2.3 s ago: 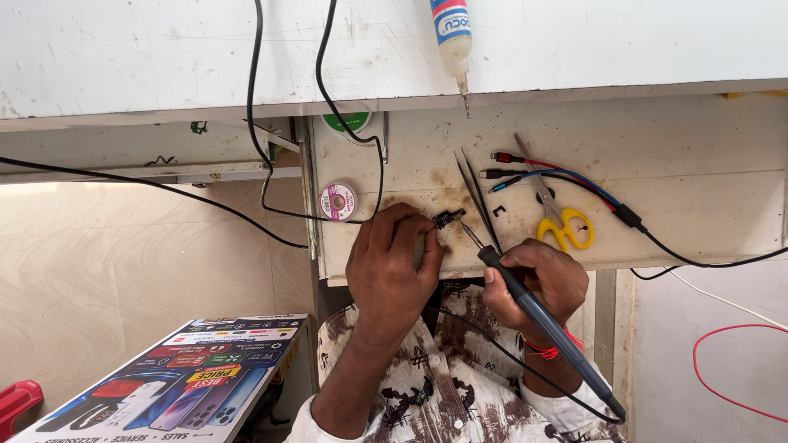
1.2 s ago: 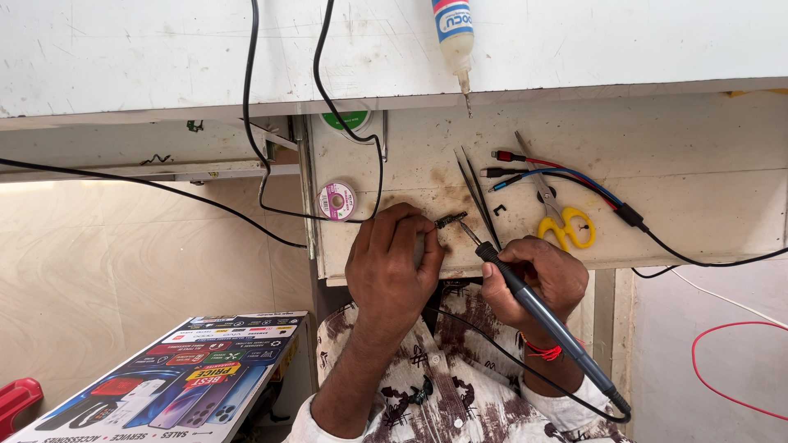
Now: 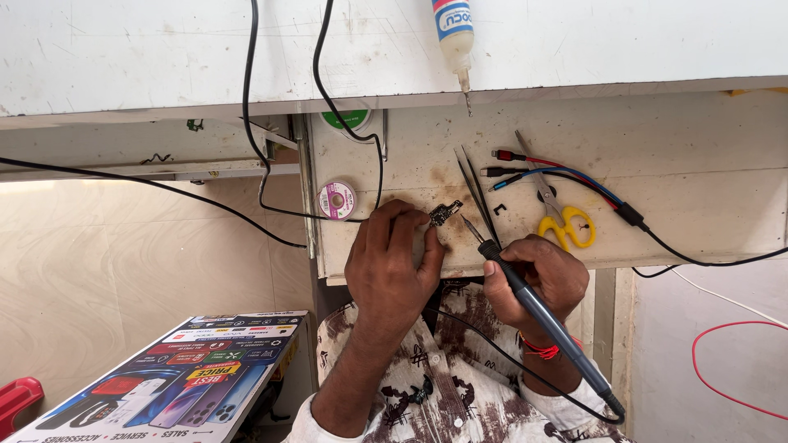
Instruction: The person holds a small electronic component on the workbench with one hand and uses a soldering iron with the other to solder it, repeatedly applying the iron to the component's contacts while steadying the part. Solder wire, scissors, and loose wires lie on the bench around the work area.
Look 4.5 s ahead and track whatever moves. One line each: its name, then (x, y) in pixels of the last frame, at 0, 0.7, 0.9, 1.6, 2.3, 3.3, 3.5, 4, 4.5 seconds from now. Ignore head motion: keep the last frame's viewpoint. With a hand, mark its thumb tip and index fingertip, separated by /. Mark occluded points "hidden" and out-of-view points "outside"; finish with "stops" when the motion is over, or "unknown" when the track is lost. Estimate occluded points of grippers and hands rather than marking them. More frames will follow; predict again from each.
blue-grey soldering iron: (539, 311) (526, 306) (527, 306) (557, 306) (550, 304) (541, 299) (543, 304) (544, 310) (539, 308)
small black circuit board: (446, 213) (444, 213) (445, 213) (450, 221) (452, 236) (435, 227) (436, 227) (442, 223) (442, 222)
left hand: (429, 229)/(421, 220) (415, 229)/(422, 209) (415, 235)/(424, 210) (419, 241)/(445, 190) (414, 244)/(431, 211) (437, 240)/(425, 216) (428, 239)/(424, 219) stops
right hand: (491, 262)/(510, 255) (477, 263)/(498, 254) (480, 265)/(501, 256) (529, 265)/(551, 258) (525, 261)/(546, 255) (511, 255)/(534, 249) (505, 259)/(525, 252) (493, 265)/(511, 259) (487, 264)/(506, 258)

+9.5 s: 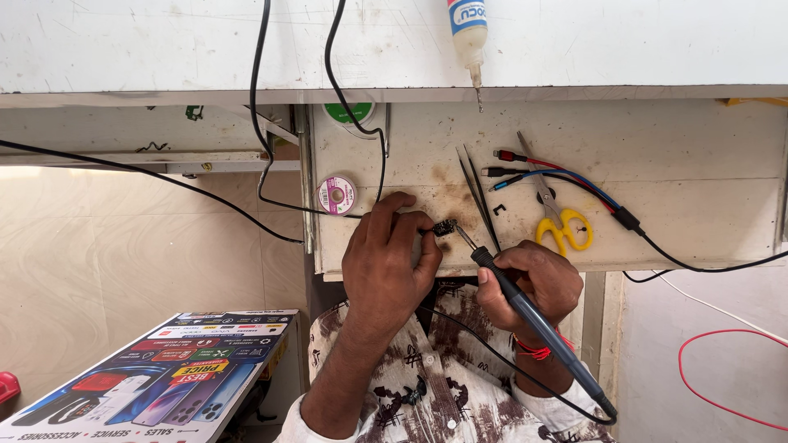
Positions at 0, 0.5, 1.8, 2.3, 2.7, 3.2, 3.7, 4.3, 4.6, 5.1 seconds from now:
blue-grey soldering iron: (531, 314) (531, 313) (535, 315) (534, 315) (534, 315) (525, 348) (507, 337) (499, 340) (497, 332) (494, 333)
right hand: (483, 269)/(502, 262) (485, 267)/(504, 261) (489, 269)/(508, 264) (488, 270)/(506, 264) (488, 271)/(507, 264) (492, 312)/(528, 310) (484, 303)/(511, 302) (462, 315)/(498, 299) (466, 307)/(501, 297) (455, 313)/(483, 285)

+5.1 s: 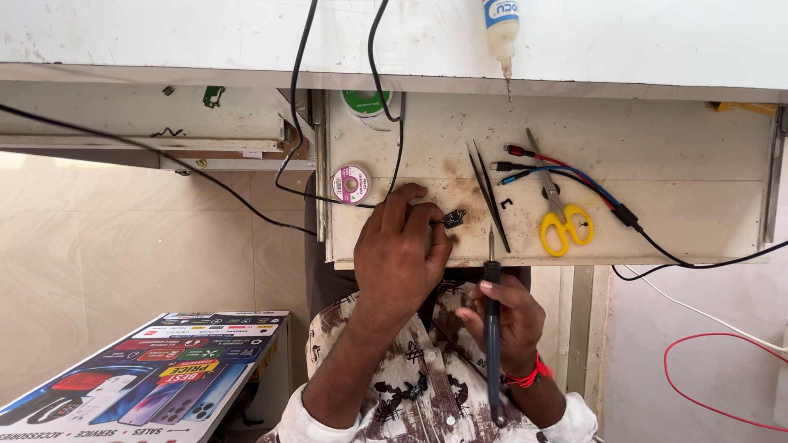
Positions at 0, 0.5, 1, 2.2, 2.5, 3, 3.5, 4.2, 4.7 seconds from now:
blue-grey soldering iron: (492, 326) (503, 341) (543, 310) (509, 310) stops
right hand: (454, 307)/(482, 280) (470, 349)/(499, 327) (519, 277)/(530, 253) (481, 269)/(496, 262) stops

